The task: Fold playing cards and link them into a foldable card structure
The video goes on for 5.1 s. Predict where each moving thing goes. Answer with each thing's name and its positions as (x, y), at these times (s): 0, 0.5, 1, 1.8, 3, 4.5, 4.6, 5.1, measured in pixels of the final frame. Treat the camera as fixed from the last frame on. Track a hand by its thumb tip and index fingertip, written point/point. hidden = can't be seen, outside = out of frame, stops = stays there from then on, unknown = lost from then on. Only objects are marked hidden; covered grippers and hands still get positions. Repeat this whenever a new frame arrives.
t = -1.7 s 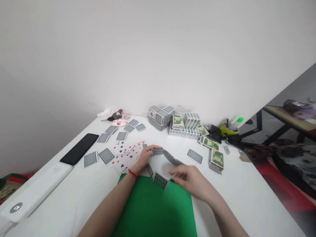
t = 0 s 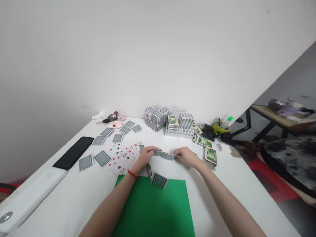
left hand: (153, 154)/(160, 152) (152, 154)/(160, 152) (150, 155)/(158, 157) (150, 157)/(158, 158) (151, 157)/(158, 158) (149, 149)/(156, 147) (146, 151)/(152, 144) (152, 187)/(148, 149)
right hand: (180, 157)/(173, 159) (173, 157)/(168, 160) (175, 160)/(168, 163) (175, 156)/(170, 157) (169, 154)/(166, 154) (170, 159)/(170, 162) (170, 159)/(170, 161) (171, 186)/(167, 156)

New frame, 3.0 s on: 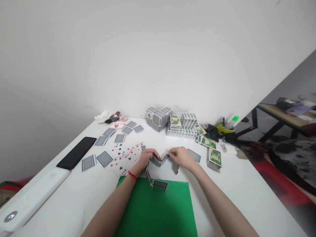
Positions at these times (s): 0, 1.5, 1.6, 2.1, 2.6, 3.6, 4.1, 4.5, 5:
chain of linked folded playing cards: (159, 168) (160, 170) (161, 169) (162, 170) (162, 170) (165, 169) (167, 169) (166, 169) (139, 167)
grey-backed red diamond playing card: (195, 155) (195, 155) (195, 155) (195, 155) (195, 155) (191, 160) (192, 157) (198, 156) (186, 154)
left hand: (152, 158)/(160, 159) (151, 150)/(157, 148) (148, 153)/(154, 145) (154, 189)/(150, 150) (153, 185)/(153, 149) (162, 186)/(168, 161) (172, 168)/(186, 181) (179, 169)/(181, 171) (159, 151)/(160, 152)
right hand: (171, 155)/(168, 155) (172, 161)/(172, 164) (172, 160)/(172, 163) (174, 189)/(169, 158) (173, 194)/(169, 153) (190, 155)/(194, 160) (194, 153)/(196, 159) (200, 154)/(198, 150) (189, 155)/(190, 163)

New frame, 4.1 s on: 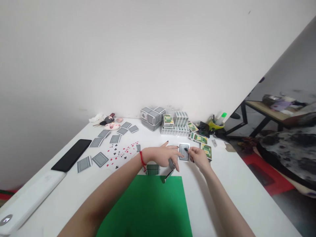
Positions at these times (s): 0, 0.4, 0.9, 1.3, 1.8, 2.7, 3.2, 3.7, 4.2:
chain of linked folded playing cards: (160, 165) (160, 165) (134, 165) (134, 164) (134, 164) (133, 164) (133, 163) (133, 163) (130, 165)
grey-backed red diamond playing card: (184, 152) (190, 151) (179, 150) (179, 153) (173, 156) (172, 156) (172, 154) (170, 156) (169, 155)
left hand: (165, 163)/(178, 174) (172, 164)/(174, 166) (153, 149)/(154, 150) (157, 154)/(165, 151) (158, 151)/(163, 151) (160, 151)/(163, 151) (160, 150)/(163, 150) (160, 151)/(162, 151) (147, 155)/(149, 150)
right hand: (186, 149)/(188, 154) (191, 149)/(190, 146) (181, 151)/(183, 159) (177, 155)/(177, 154) (173, 157)/(173, 161) (173, 159)/(174, 164) (172, 156)/(174, 162) (171, 157)/(173, 164) (168, 157)/(167, 154)

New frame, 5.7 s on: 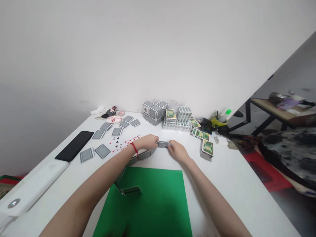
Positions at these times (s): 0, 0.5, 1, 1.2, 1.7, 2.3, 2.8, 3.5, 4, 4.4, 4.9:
chain of linked folded playing cards: (134, 161) (132, 165) (136, 161) (153, 156) (160, 157) (161, 158) (162, 159) stops
grey-backed red diamond playing card: (167, 144) (170, 143) (169, 142) (166, 142) (161, 143) (160, 144) (161, 145) hidden hidden hidden hidden
left hand: (158, 145)/(158, 144) (158, 144)/(161, 139) (157, 143)/(166, 141) (152, 143)/(162, 140) (153, 146)/(159, 142) (154, 143)/(158, 143) (156, 144)/(160, 143) (156, 145)/(162, 147) (156, 148)/(161, 147) (151, 148)/(157, 147) (151, 147)/(157, 148)
right hand: (168, 147)/(169, 147) (165, 158)/(167, 155) (153, 178)/(152, 178) (169, 156)/(171, 148) (172, 150)/(168, 148) (174, 148)/(171, 148) (173, 149)/(170, 148) (171, 149)/(168, 149) (169, 150)/(164, 150) (169, 148)/(167, 152) (167, 148)/(164, 151)

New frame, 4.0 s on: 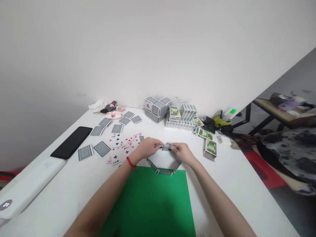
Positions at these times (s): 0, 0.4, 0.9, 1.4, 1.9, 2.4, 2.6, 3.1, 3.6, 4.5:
chain of linked folded playing cards: (164, 159) (165, 159) (165, 159) (164, 156) (151, 150) (156, 155) (158, 156) (160, 158) (161, 154) (159, 159)
left hand: (159, 147)/(164, 145) (153, 146)/(159, 145) (153, 146)/(160, 146) (152, 148)/(160, 135) (149, 131)/(154, 127) (146, 150)/(153, 142) (148, 147)/(155, 143) (153, 149)/(160, 149) (152, 142)/(155, 141) (145, 144)/(150, 143)
right hand: (172, 149)/(167, 149) (173, 147)/(170, 150) (170, 147)/(166, 149) (172, 147)/(168, 140) (178, 154)/(171, 152) (163, 138)/(158, 138) (165, 142)/(162, 144) (168, 142)/(163, 148) (172, 142)/(166, 142) (173, 145)/(167, 146)

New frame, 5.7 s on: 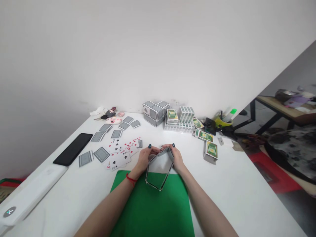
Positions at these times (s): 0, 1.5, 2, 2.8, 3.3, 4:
chain of linked folded playing cards: (159, 168) (163, 159) (161, 157) (161, 158) (161, 155) (162, 161)
left hand: (151, 146)/(159, 152) (156, 175)/(158, 142) (146, 163)/(156, 145) (153, 161)/(154, 139) (150, 158)/(151, 139) (154, 156)/(159, 143)
right hand: (172, 145)/(163, 146) (177, 144)/(166, 145) (175, 142)/(169, 145) (173, 143)/(166, 139) (173, 143)/(168, 142) (176, 142)/(164, 143)

